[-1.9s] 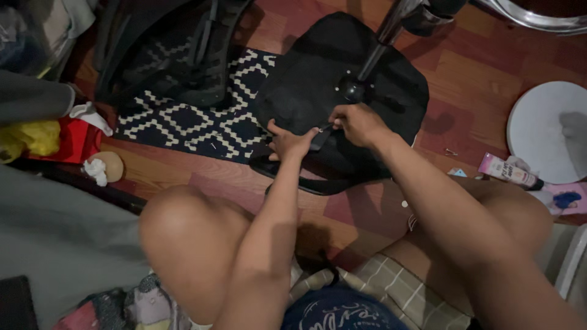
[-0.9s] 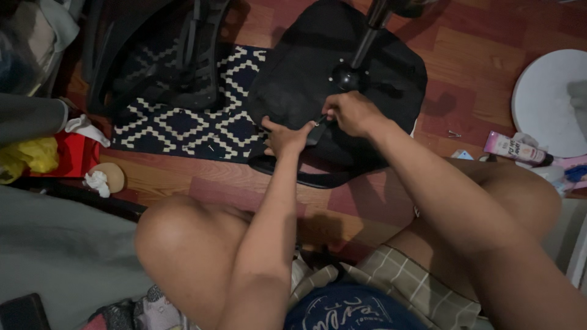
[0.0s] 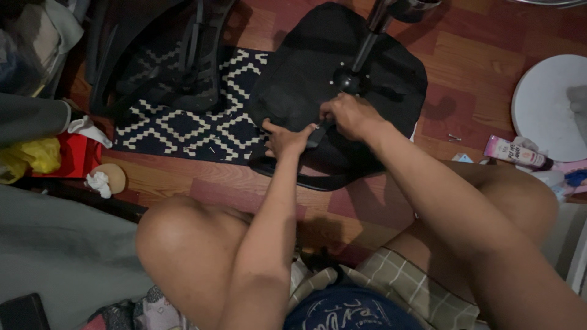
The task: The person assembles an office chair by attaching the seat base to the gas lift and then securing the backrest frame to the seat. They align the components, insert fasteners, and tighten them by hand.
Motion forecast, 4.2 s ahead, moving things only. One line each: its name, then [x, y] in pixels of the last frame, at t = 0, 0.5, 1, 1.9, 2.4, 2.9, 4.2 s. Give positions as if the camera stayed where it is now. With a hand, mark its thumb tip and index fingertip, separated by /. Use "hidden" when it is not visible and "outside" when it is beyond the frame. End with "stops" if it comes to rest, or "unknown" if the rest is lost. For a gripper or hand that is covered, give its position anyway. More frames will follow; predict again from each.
right hand: [343, 119]/[324, 117] [343, 118]/[324, 117] [337, 117]/[323, 117] [320, 109]/[329, 119] [327, 127]/[319, 118] [312, 110]/[322, 117] [317, 113]/[327, 113]

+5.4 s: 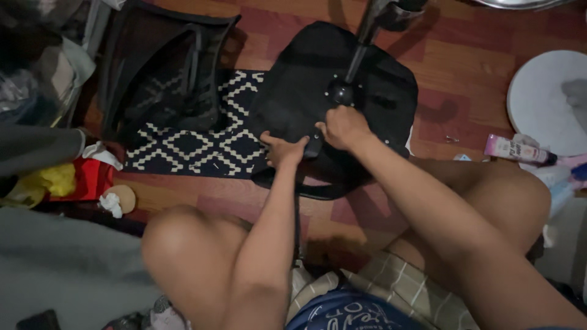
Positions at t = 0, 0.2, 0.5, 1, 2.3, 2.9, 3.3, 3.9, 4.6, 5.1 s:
right hand: [320, 125]/[335, 125] [318, 121]/[316, 135] [324, 134]/[318, 127] [317, 114]/[320, 118] [327, 138]/[321, 130] [311, 120]/[315, 121] [316, 117]/[314, 126] [317, 120]/[315, 136] [322, 132]/[318, 126] [308, 119]/[318, 124]

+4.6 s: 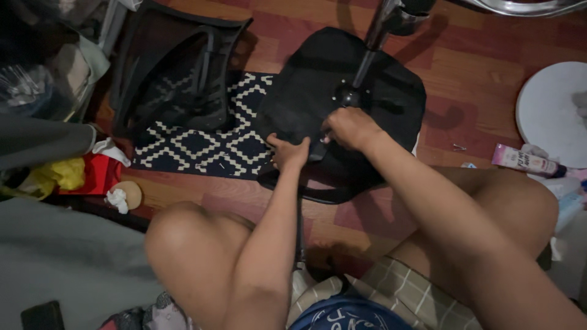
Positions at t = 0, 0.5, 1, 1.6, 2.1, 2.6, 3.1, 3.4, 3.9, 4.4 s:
right hand: [330, 136]/[326, 130] [317, 122]/[326, 128] [325, 121]/[329, 132] [331, 127]/[326, 118] [330, 133]/[330, 124] [331, 132]/[338, 126] [328, 134]/[342, 127] [326, 130]/[340, 127] [323, 131]/[340, 127] [322, 128]/[339, 126]

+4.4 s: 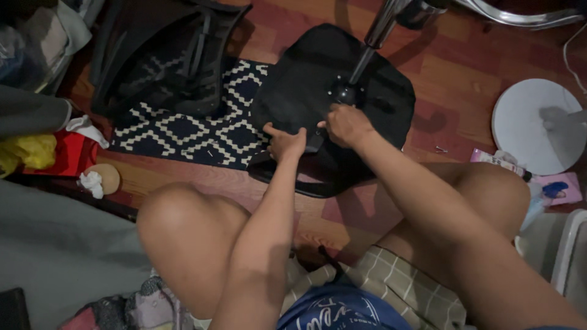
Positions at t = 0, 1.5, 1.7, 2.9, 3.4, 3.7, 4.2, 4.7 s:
black plastic loop armrest: [171, 62] [184, 56] [182, 55] [336, 147] [407, 161] [455, 147] [438, 141] [418, 133]
left hand: [302, 130]/[268, 123] [181, 79]/[174, 62] [187, 79]/[176, 63] [321, 130]/[329, 99] [385, 125]/[406, 107] [416, 99]/[404, 83] [413, 116]/[407, 117] [387, 118]/[379, 118]
right hand: [319, 124]/[335, 124] [318, 91]/[315, 107] [315, 88]/[312, 104] [393, 151]/[391, 113] [435, 194]/[455, 167] [466, 178]/[485, 154] [502, 149]/[497, 143] [507, 164]/[504, 163]

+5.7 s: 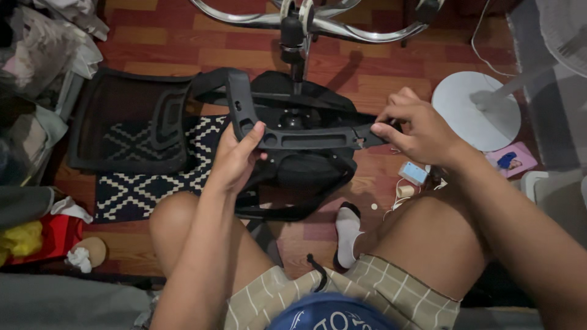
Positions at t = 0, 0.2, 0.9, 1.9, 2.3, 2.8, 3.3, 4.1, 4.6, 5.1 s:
black plastic loop armrest: [293, 126] [293, 127] [287, 134] [260, 132] [259, 132] [257, 129] [261, 128] [254, 122] stops
left hand: [259, 124]/[259, 126] [261, 124]/[260, 126] [303, 131]/[307, 127] [317, 145]/[321, 132] [319, 146]/[323, 132] [318, 144]/[322, 132] [320, 143]/[322, 134] stops
right hand: [375, 132]/[378, 129] [374, 133]/[377, 131] [361, 123]/[370, 128] [354, 125]/[354, 127] [349, 127]/[352, 128] [346, 128]/[346, 129] [341, 134]/[347, 136] [342, 133]/[345, 133] [335, 150]/[346, 135] [336, 142]/[345, 138]

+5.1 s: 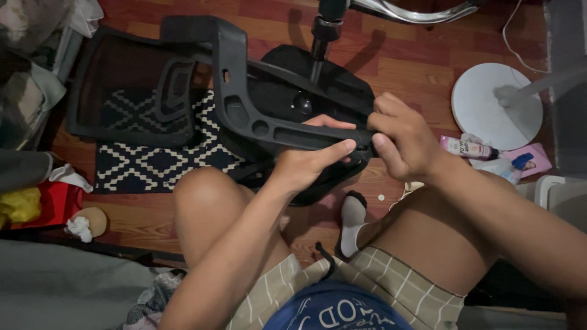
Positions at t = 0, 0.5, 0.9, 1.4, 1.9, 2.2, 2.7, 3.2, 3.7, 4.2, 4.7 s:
black plastic loop armrest: [280, 110] [281, 111] [280, 109] [282, 112] [297, 122] [287, 113] [382, 131] [459, 116] [437, 110] [418, 110] [424, 107]
left hand: [351, 144]/[353, 131] [350, 143]/[350, 131] [350, 144]/[352, 131] [349, 142]/[350, 130] [335, 127]/[342, 123] [342, 133]/[346, 125] [413, 130]/[410, 146] [395, 136]/[393, 136] [377, 149]/[379, 140] [352, 153]/[353, 143] [362, 85]/[357, 71]
right hand: [370, 141]/[378, 136] [373, 140]/[380, 137] [370, 137]/[381, 138] [370, 136]/[380, 135] [372, 121]/[374, 129] [359, 135]/[370, 133] [418, 161]/[430, 143] [478, 148]/[496, 145] [425, 138]/[440, 141] [401, 156]/[412, 155] [401, 129]/[408, 126]

